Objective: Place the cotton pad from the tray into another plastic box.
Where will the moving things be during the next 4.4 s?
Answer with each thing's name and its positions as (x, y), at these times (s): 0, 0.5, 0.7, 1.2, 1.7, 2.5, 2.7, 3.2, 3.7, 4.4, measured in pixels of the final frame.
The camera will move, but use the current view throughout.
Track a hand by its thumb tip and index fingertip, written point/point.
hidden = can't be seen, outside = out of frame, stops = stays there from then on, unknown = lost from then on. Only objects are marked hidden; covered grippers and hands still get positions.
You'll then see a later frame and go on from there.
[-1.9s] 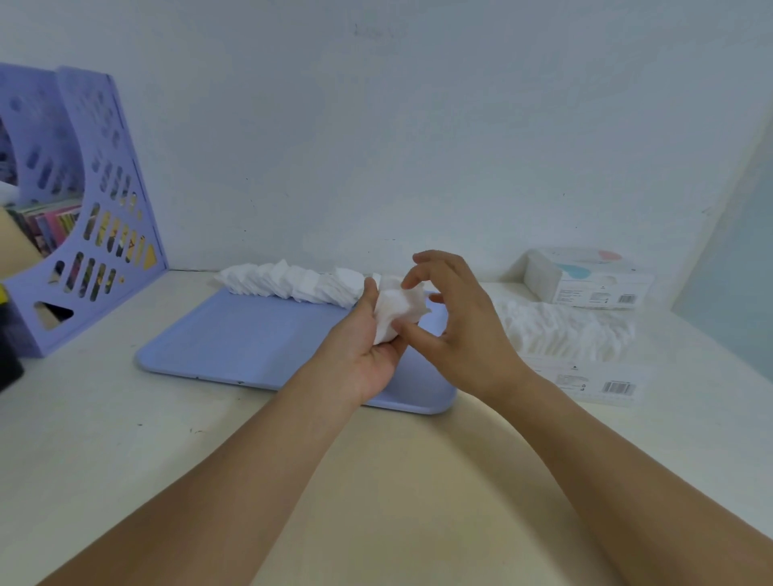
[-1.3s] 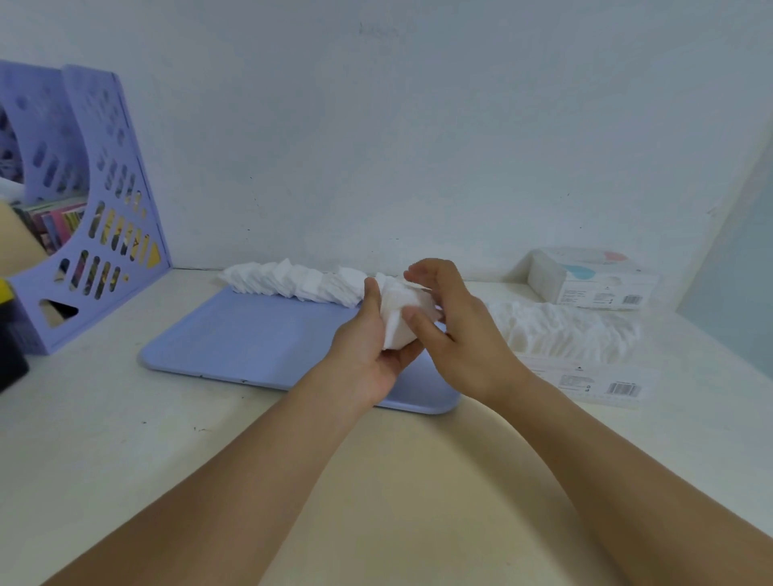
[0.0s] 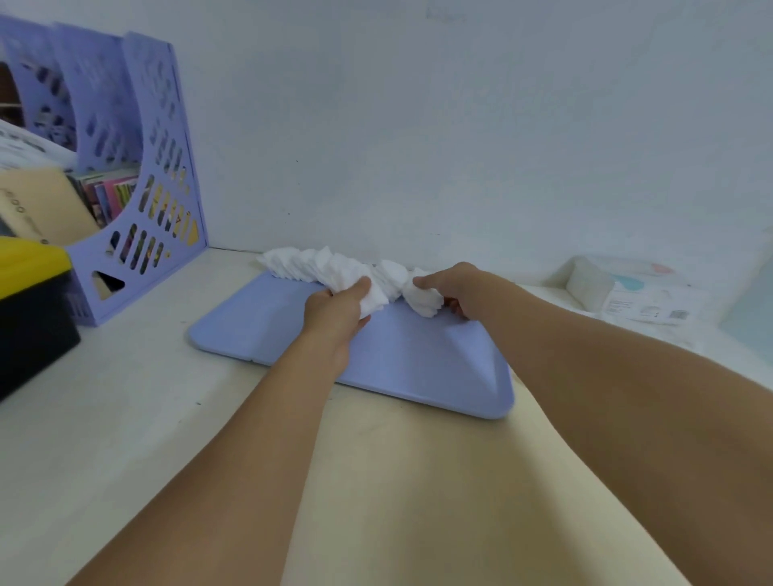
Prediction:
stack of white cotton pads: (366, 294) (390, 291) (422, 289) (421, 299) (433, 307) (431, 298) (405, 289) (396, 273) (421, 289) (472, 317)
small stack of white cotton pads: (423, 294) (469, 265) (505, 290) (484, 307) (511, 309) (500, 310) (492, 312) (473, 369) stops
left hand: (367, 279)/(359, 280) (403, 277)/(386, 274) (436, 282)/(398, 240) (431, 301)/(427, 258) (439, 300)/(410, 273) (449, 300)/(444, 284) (419, 292)/(412, 272) (411, 272)/(400, 254) (432, 280)/(437, 275) (459, 292)/(484, 295)
right hand: (409, 281)/(431, 290) (454, 273)/(441, 252) (479, 309)/(469, 271) (479, 291)/(460, 285) (485, 291)/(474, 286) (484, 288)/(480, 287) (478, 296)/(488, 297) (459, 305)/(492, 326) (494, 269)/(502, 271) (479, 297)/(483, 300)

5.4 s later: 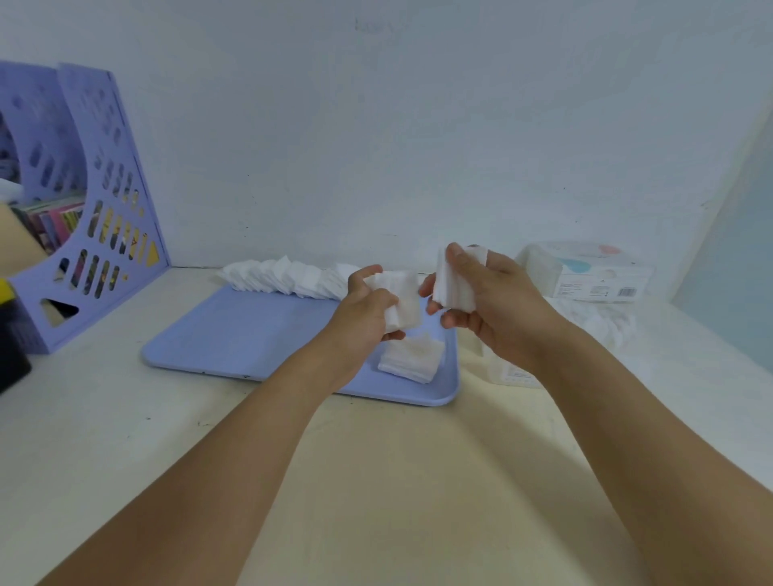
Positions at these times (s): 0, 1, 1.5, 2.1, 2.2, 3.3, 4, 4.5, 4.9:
stack of white cotton pads: (399, 301) (413, 304) (417, 301) (408, 301) (407, 302) (403, 295) (414, 300) stops
left hand: (388, 297)/(385, 269) (403, 290)/(414, 289) (395, 270)/(422, 284) (386, 279)/(400, 283) (386, 281)/(399, 284) (381, 276)/(405, 283) (388, 267)/(414, 282) (399, 290)/(410, 282) (395, 295)/(401, 278)
right hand: (449, 246)/(436, 271) (421, 284)/(419, 269) (423, 289)/(421, 273) (419, 290)/(431, 295) (418, 288)/(429, 293) (430, 295)/(436, 290) (415, 290)/(420, 313) (424, 289)/(421, 303) (418, 295)/(429, 300)

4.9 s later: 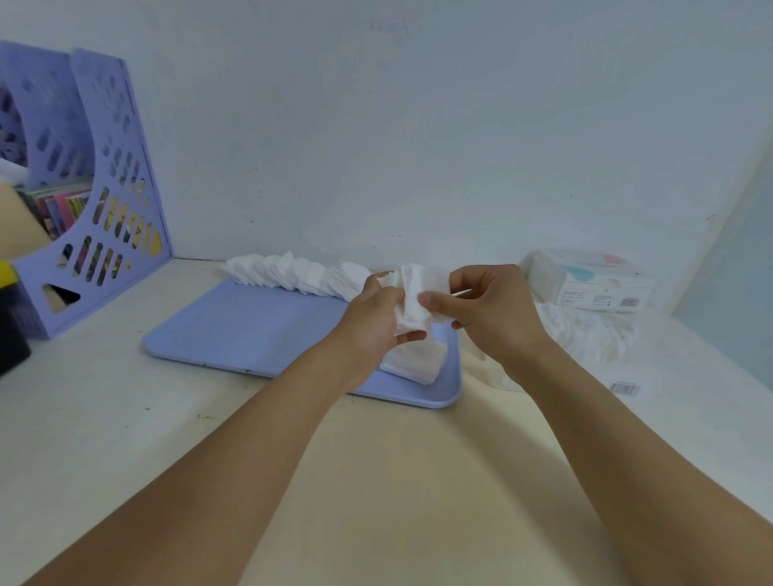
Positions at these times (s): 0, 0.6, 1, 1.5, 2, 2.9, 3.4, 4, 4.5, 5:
stack of white cotton pads: (417, 297) (419, 295) (417, 302) (419, 295) (422, 292) (417, 290) (406, 284) (412, 288) (382, 285) (365, 290)
small stack of white cotton pads: (417, 361) (417, 361) (417, 361) (417, 361) (417, 361) (417, 361) (417, 361) (417, 361) (417, 361) (413, 325)
left hand: (401, 295)/(407, 279) (402, 286)/(410, 276) (405, 272)/(416, 279) (396, 278)/(409, 277) (415, 291)/(415, 278) (399, 289)/(409, 275) (390, 288)/(395, 270) (402, 293)/(411, 276) (372, 287)/(373, 259) (358, 296)/(360, 274)
right hand: (424, 296)/(434, 301) (424, 293)/(438, 301) (420, 303)/(427, 302) (432, 286)/(431, 287) (436, 282)/(438, 282) (435, 284)/(443, 295) (464, 244)/(473, 258) (427, 291)/(434, 292) (423, 291)/(424, 290) (398, 332)/(405, 320)

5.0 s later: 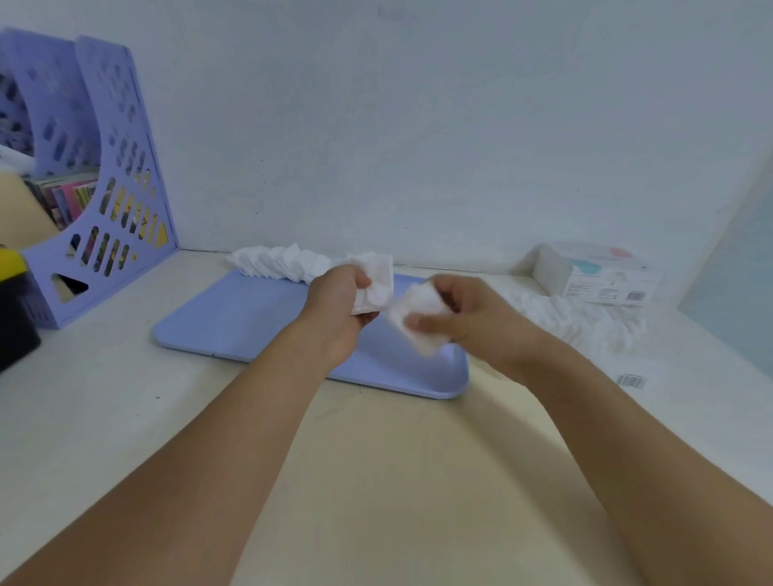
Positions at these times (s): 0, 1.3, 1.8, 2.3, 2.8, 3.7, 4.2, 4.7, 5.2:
stack of white cotton pads: (372, 282) (435, 298) (505, 306) (596, 287) (590, 329) (567, 329) hidden hidden hidden
clear plastic box of cotton pads: (577, 344) (577, 344) (577, 344) (577, 344) (566, 345) (535, 329) (550, 323) stops
left hand: (365, 288)/(367, 265) (439, 293)/(431, 278) (506, 335)/(480, 278) (520, 350)/(514, 351) (531, 360)/(515, 361) (523, 347)/(505, 352) (414, 282)/(405, 271) (287, 295)/(279, 280) (301, 302)/(294, 284)
right hand: (406, 323)/(413, 311) (418, 260)/(417, 249) (505, 321)/(508, 309) (583, 274)/(592, 292) (563, 305)/(597, 322) (545, 329)/(608, 286) (517, 249)/(534, 211) (335, 293)/(346, 243) (331, 278)/(340, 281)

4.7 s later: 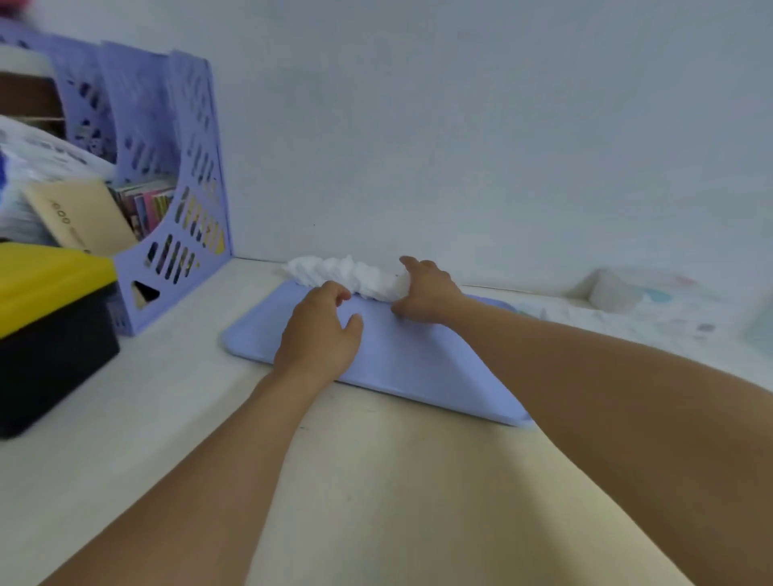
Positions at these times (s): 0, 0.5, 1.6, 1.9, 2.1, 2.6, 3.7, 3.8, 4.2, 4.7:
thick stack of white cotton pads: (390, 283) (390, 286) (453, 316) (463, 312) (463, 308) (474, 302) (464, 310) (460, 315) (462, 314) (467, 301)
left hand: (357, 311)/(347, 296) (371, 320)/(362, 300) (445, 300)/(448, 292) (454, 305)/(457, 299) (466, 297)/(468, 298) (462, 303)/(462, 303) (475, 309)/(471, 307) (471, 311)/(465, 307) (481, 299)/(455, 288) (445, 292)/(450, 291)
right hand: (396, 310)/(404, 259) (389, 294)/(397, 297) (476, 341)/(468, 312) (498, 310)/(490, 304) (499, 307)/(486, 303) (508, 307)/(502, 298) (484, 312)/(463, 304) (491, 315)/(464, 309) (493, 307)/(479, 308) (509, 290)/(499, 292)

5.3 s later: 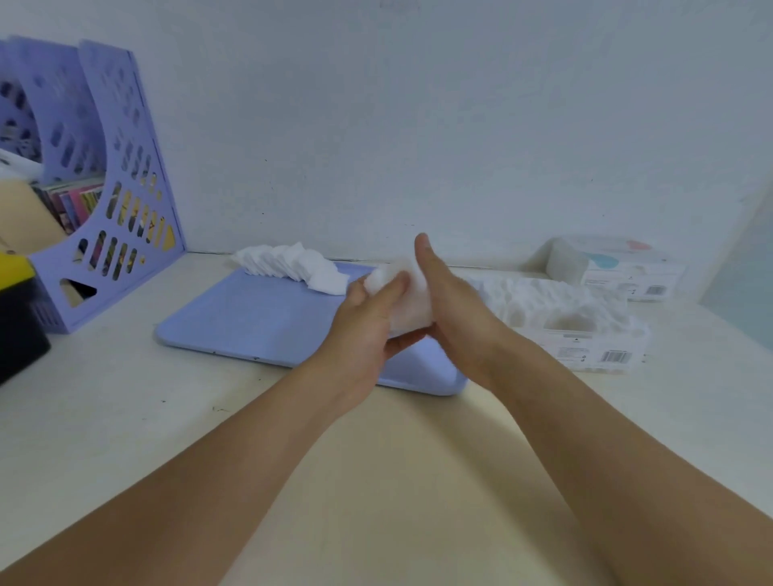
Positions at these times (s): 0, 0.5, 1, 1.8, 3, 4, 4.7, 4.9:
thick stack of white cotton pads: (401, 298) (399, 298) (400, 290) (400, 297) (401, 325) (391, 302) (434, 290) (487, 269)
left hand: (410, 268)/(406, 272) (402, 276)/(423, 270) (396, 256)/(433, 277) (405, 261)/(428, 286) (428, 345)/(443, 325) (370, 264)/(406, 274) (432, 244)/(448, 273) (459, 235)/(468, 248)
right hand: (406, 230)/(388, 269) (408, 247)/(396, 251) (365, 332)/(379, 241) (376, 340)/(391, 236) (418, 342)/(372, 286) (389, 313)/(385, 249) (412, 285)/(429, 291) (467, 239)/(464, 277)

